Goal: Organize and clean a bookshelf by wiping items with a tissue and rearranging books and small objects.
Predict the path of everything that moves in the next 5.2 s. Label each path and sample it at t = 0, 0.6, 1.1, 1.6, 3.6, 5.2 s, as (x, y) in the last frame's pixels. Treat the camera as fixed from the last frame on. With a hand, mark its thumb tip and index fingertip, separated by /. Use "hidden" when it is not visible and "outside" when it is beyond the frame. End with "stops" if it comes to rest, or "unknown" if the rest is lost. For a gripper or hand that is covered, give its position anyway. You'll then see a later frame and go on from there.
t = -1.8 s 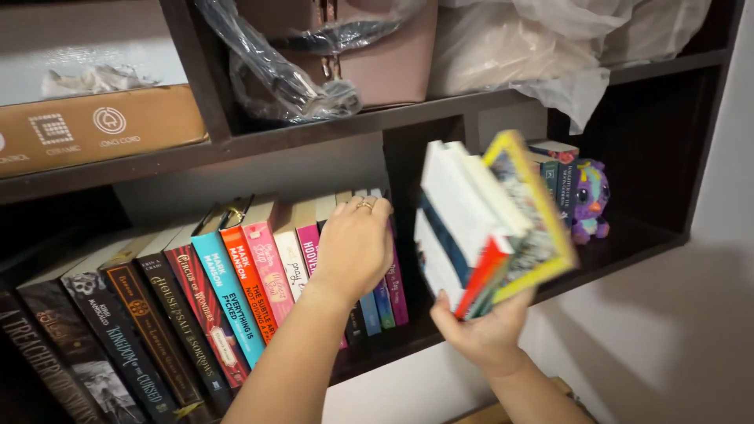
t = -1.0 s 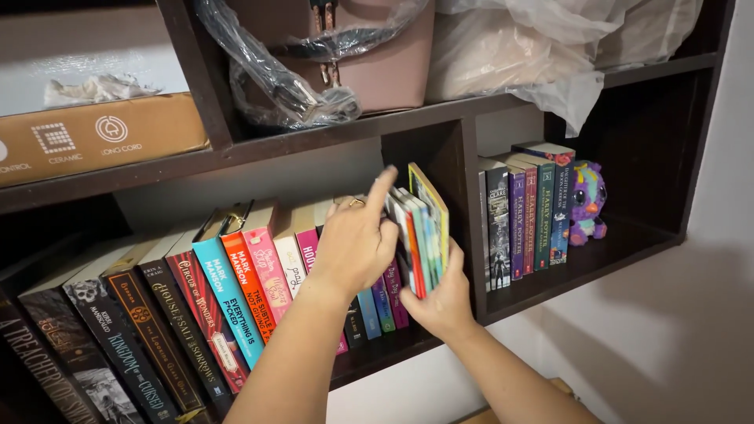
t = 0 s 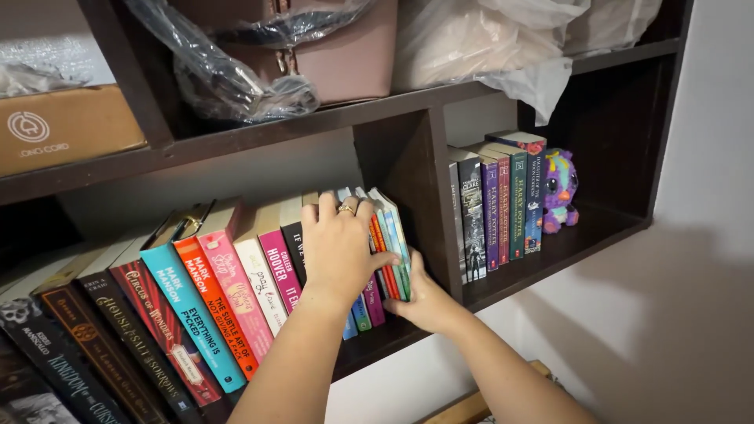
white tissue: hidden hidden hidden hidden (206, 368) (430, 270)
left hand: (397, 263)/(367, 211) (325, 267)/(297, 249) (312, 339)/(280, 345) (306, 340)/(275, 343) (210, 378)/(215, 374) unknown
right hand: (386, 306)/(402, 243) (379, 307)/(402, 245) (374, 303)/(403, 244) (375, 304)/(405, 231) (288, 369)/(282, 350) (439, 298)/(430, 271)

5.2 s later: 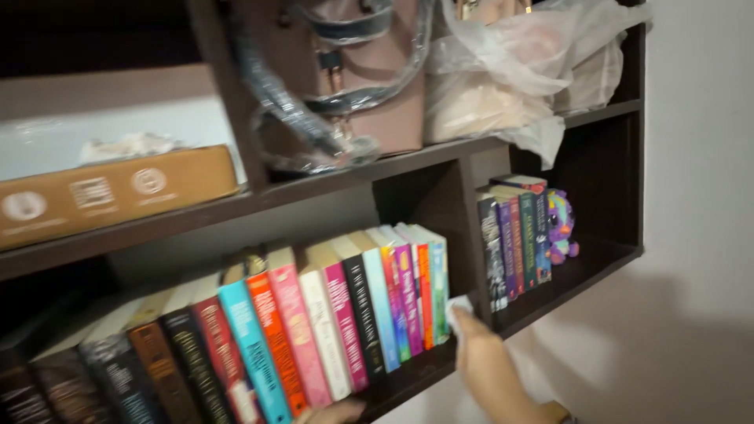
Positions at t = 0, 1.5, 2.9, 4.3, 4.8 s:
bunch of thin children's books: (431, 289) (453, 301) stops
white tissue: (459, 312) (551, 291) (575, 269) hidden hidden
purple plush toy: (561, 226) (561, 226) (561, 226) hidden (426, 347)
right hand: (471, 341)/(460, 314) (567, 295)/(552, 289) (590, 274)/(576, 268) unknown

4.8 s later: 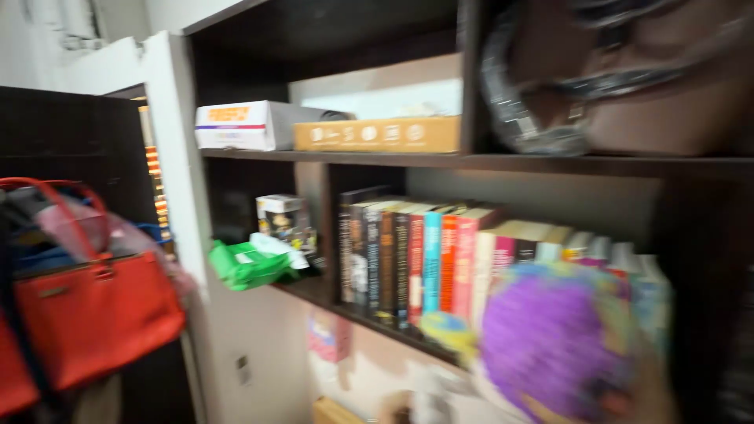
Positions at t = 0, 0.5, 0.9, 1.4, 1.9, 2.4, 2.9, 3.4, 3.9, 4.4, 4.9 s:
white tissue: hidden (241, 365) (237, 296) (245, 259) (241, 264) (267, 286) outside outside outside outside outside
purple plush toy: (554, 342) (279, 255) (295, 255) (308, 259) (303, 263) (289, 254) hidden hidden hidden hidden hidden
right hand: (521, 402)/(575, 321) (265, 283)/(316, 252) (282, 276)/(326, 261) (288, 281)/(338, 260) (281, 305)/(319, 273) (270, 321)/(266, 285) outside outside outside outside outside

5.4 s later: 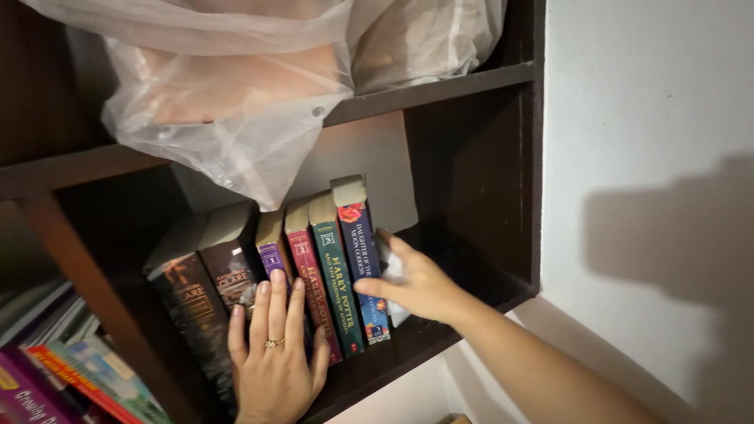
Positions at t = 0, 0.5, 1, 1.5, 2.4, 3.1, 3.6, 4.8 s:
white tissue: (395, 283) (423, 283) (487, 283) (489, 292) (526, 340) (478, 262) (405, 270) (489, 265)
dark blue floral book: (363, 269) (394, 232) (461, 221) (506, 216) stops
green Harry Potter book: (338, 286) (338, 286) (338, 286) (338, 286) (429, 328) (418, 263) (414, 199) (493, 167)
maroon Harry Potter book: (313, 289) (313, 289) (313, 289) (313, 289) (419, 292) (389, 251) (377, 220) (463, 223)
left hand: (322, 328)/(296, 280) (314, 328)/(290, 280) (314, 331)/(286, 283) (316, 335)/(283, 287) (414, 347)/(371, 297) (398, 302)/(356, 287) (392, 298)/(371, 282) (338, 324)/(328, 291)
right hand: (366, 284)/(374, 234) (395, 232)/(409, 221) (458, 228)/(479, 211) (456, 297)/(481, 271) (479, 327)/(483, 263) (461, 242)/(480, 220) (370, 239)/(412, 223) (460, 238)/(505, 217)

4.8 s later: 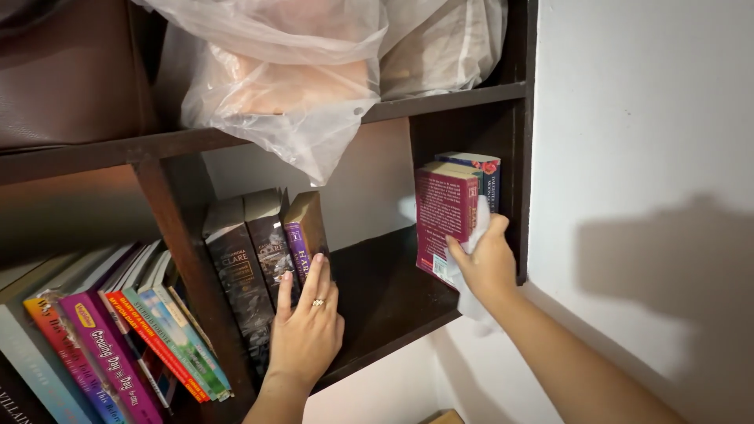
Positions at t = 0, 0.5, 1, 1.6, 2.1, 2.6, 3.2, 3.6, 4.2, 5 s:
white tissue: (471, 265) (451, 231) (372, 302) (399, 281) (377, 294) (359, 275) (347, 295) (348, 292) (429, 274) (334, 292)
green Harry Potter book: (476, 177) (470, 226) stops
maroon Harry Potter book: (448, 221) (425, 222) stops
purple Harry Potter book: (304, 244) (304, 244) (304, 244) (304, 244) (304, 244) (304, 244) (304, 244) (324, 250) (416, 230) (420, 227)
left hand: (335, 313)/(326, 283) (333, 316)/(325, 284) (340, 317)/(331, 287) (342, 330)/(335, 292) (336, 319)/(330, 286) (337, 318)/(333, 284) (308, 305)/(286, 270) (307, 304)/(261, 271) (302, 300)/(258, 267) (311, 297)/(269, 262)
right hand: (446, 240)/(487, 223) (446, 231)/(478, 203) (370, 318)/(355, 295) (354, 271)/(352, 261) (409, 308)/(391, 307) (370, 294)/(359, 291) (329, 284)/(345, 236) (321, 264)/(338, 224) (419, 222)/(432, 197) (339, 312)/(331, 292)

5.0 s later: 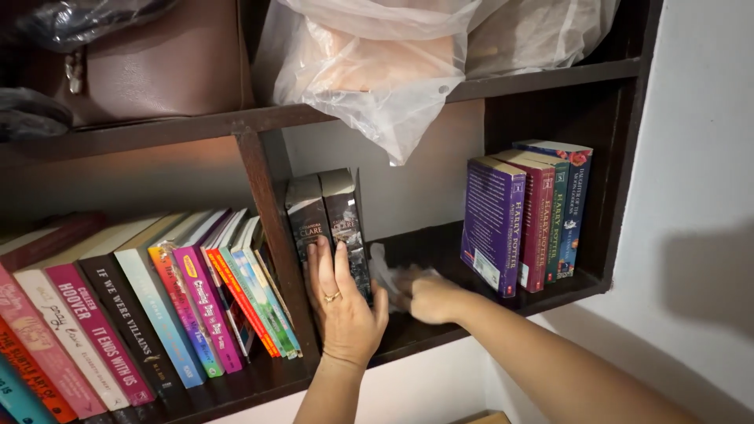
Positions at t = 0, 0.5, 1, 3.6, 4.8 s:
white tissue: (392, 280) (399, 275) (402, 279) outside outside
left hand: (372, 283)/(337, 245) (374, 271)/(339, 233) (370, 274)/(336, 237) outside outside
right hand: (395, 300)/(389, 279) (423, 295)/(414, 292) (437, 310)/(412, 303) unknown

